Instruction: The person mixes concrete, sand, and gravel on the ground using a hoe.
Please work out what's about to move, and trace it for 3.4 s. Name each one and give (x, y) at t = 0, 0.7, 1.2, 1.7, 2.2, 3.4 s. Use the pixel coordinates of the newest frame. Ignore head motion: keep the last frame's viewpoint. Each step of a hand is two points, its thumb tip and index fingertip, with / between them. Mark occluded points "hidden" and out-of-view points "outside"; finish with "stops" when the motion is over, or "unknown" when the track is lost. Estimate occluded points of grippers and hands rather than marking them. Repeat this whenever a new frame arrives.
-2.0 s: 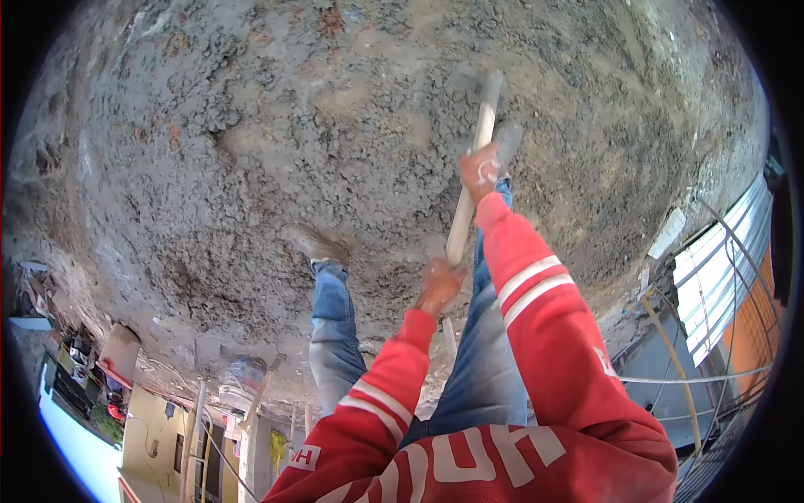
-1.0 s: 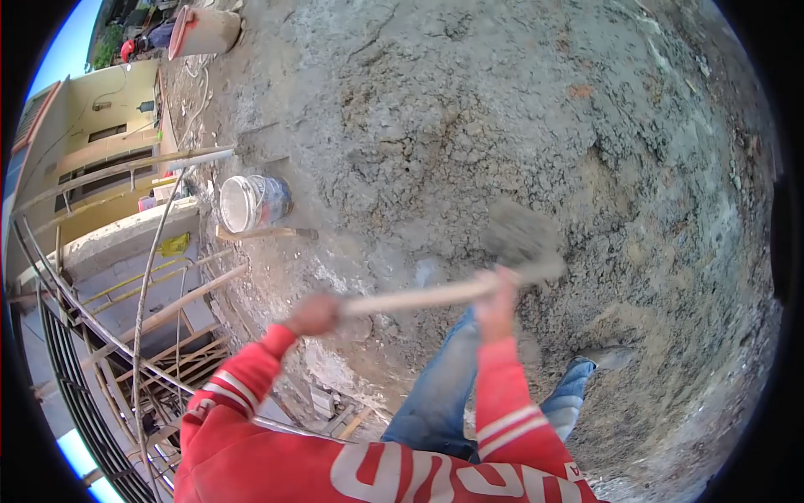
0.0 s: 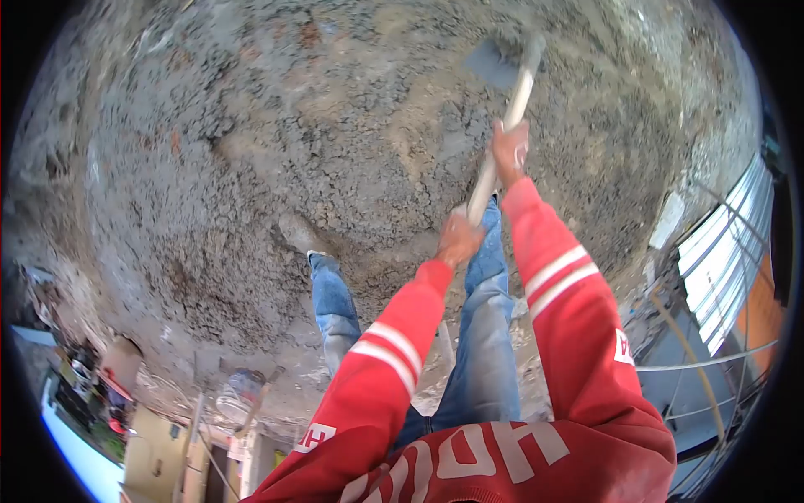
wooden-handled hoe: (514, 116) (431, 224) (374, 248) (235, 367) (346, 36) (364, 295)
left hand: (482, 230)/(468, 223) (427, 324)/(415, 325) (349, 344)/(346, 341) (236, 445)/(229, 436) (337, 152)/(318, 140) (318, 375)/(311, 361)
right hand: (494, 123)/(509, 126) (419, 237)/(435, 236) (376, 231)/(380, 236) (219, 350)/(222, 353) (333, 49)/(349, 49) (334, 312)/(341, 312)

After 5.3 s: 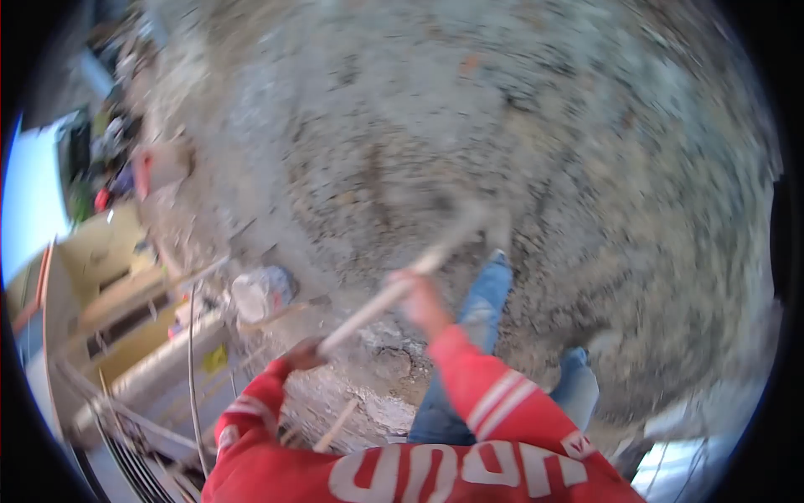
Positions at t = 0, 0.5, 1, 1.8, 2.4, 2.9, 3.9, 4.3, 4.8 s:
wooden-handled hoe: (412, 274) (595, 315) (632, 327) (555, 355) (405, 278) (620, 333) (530, 358) (538, 361) (474, 282)
left hand: (330, 363)/(331, 343) (507, 362)/(505, 346) (589, 374)/(586, 369) (527, 398)/(522, 397) (275, 345)/(277, 332) (551, 357)/(555, 342) (482, 402)/(473, 395) (509, 398)/(496, 395) (402, 342)/(403, 318)
right hand: (395, 286)/(390, 286) (593, 310)/(593, 310) (618, 326)/(625, 332) (550, 346)/(542, 347) (438, 296)/(430, 298) (626, 330)/(624, 332) (521, 359)/(522, 363) (542, 349)/(534, 348) (518, 228)/(514, 235)

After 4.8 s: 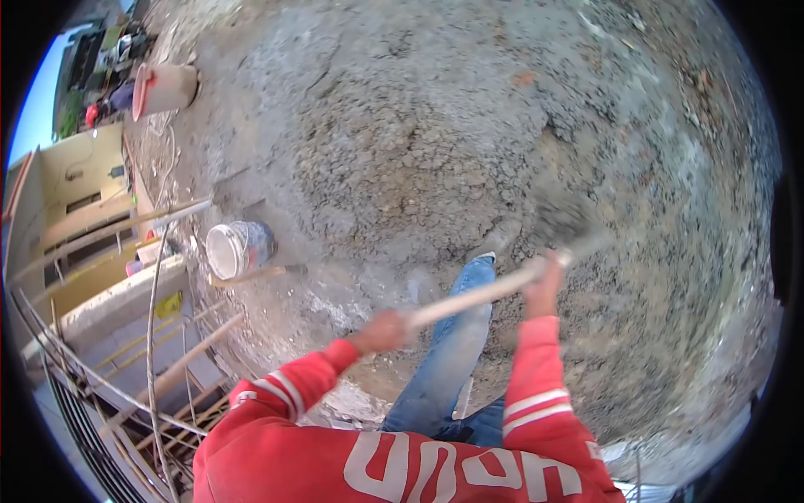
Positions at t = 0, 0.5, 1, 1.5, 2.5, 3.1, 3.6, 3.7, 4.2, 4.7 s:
wooden-handled hoe: (500, 288) (468, 308) (664, 242) (596, 253) (503, 293) (457, 290) (624, 283) (609, 290) (550, 329) (506, 318)
left hand: (413, 335)/(416, 310) (370, 388)/(367, 368) (606, 311)/(604, 297) (571, 328)/(563, 330) (444, 353)/(446, 328) (347, 354)/(348, 335) (582, 343)/(578, 340) (577, 349)/(573, 349) (530, 379)/(522, 384) (422, 378)/(421, 356)
right hand: (551, 248)/(545, 253) (482, 303)/(475, 303) (656, 242)/(660, 245) (589, 254)/(596, 258) (547, 244)/(544, 251) (460, 281)/(455, 282) (613, 287)/(622, 291) (592, 296)/(608, 297) (533, 334)/(537, 332) (554, 277)/(546, 282)

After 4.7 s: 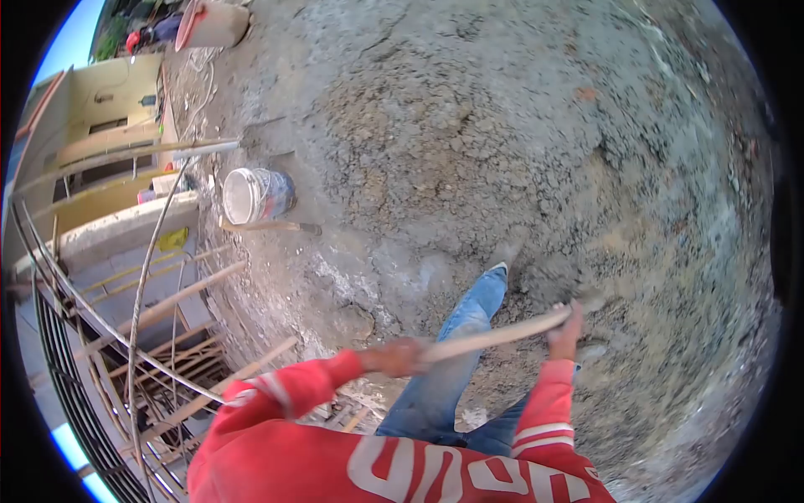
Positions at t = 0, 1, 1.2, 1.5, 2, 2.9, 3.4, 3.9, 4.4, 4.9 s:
wooden-handled hoe: (521, 329) (625, 351) (605, 348) (521, 368) (541, 385) (507, 278) (582, 295) (523, 327) (524, 312) (387, 265)
left hand: (424, 372)/(428, 348) (576, 385)/(572, 378) (547, 387)/(537, 385) (481, 406)/(474, 406) (510, 416)/(499, 404) (391, 339)/(397, 319) (526, 355)/(524, 353) (505, 392)/(502, 392) (473, 360)/(470, 357) (282, 312)/(283, 299)
right hand: (576, 300)/(566, 302) (610, 348)/(613, 357) (591, 352)/(597, 360) (511, 369)/(513, 375) (554, 374)/(547, 373) (525, 259)/(526, 261) (564, 303)/(575, 310) (507, 335)/(514, 340) (567, 279)/(560, 281) (390, 248)/(394, 250)

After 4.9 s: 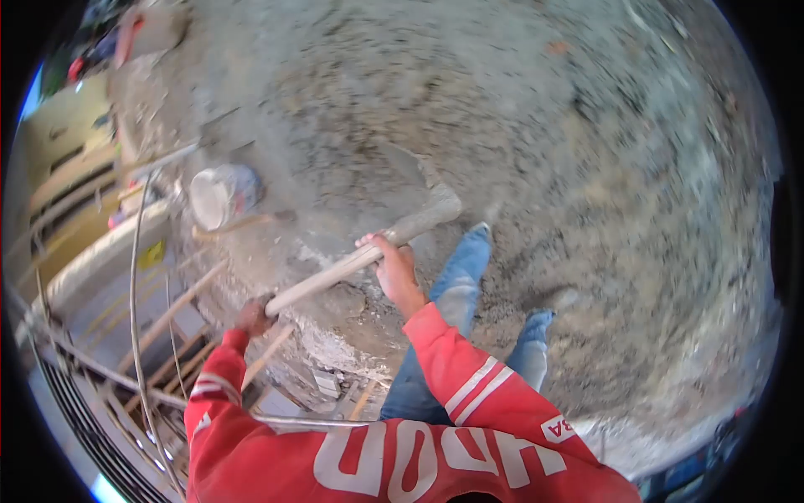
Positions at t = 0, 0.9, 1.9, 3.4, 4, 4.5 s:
wooden-handled hoe: (372, 251) (564, 272) (523, 293) (706, 130) (683, 124) (609, 114)
left hand: (276, 316)/(274, 303) (527, 336)/(525, 336) (428, 367)/(424, 345) (708, 155)/(706, 154) (684, 164)/(683, 166) (602, 169)/(599, 172)
right hand: (374, 239)/(377, 239) (548, 284)/(557, 285) (550, 260)/(544, 262) (694, 139)/(691, 148) (668, 139)/(669, 147) (593, 135)/(598, 140)

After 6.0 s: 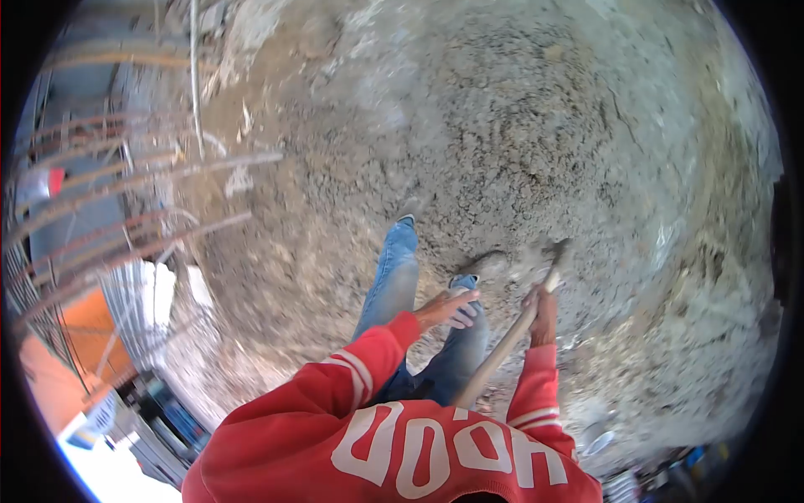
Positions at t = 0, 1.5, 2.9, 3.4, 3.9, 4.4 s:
wooden-handled hoe: (521, 324) (358, 211) (337, 229) (459, 218) (455, 272) (263, 208)
left hand: (477, 292)/(477, 303) (384, 206)/(383, 212) (354, 225)/(354, 233) (467, 207)/(471, 206) (433, 254)/(441, 257) (277, 210)/(274, 213)
right hand: (540, 284)/(534, 284) (401, 220)/(398, 214) (379, 235)/(373, 230) (542, 254)/(536, 240) (541, 317)/(544, 305) (275, 247)/(278, 248)

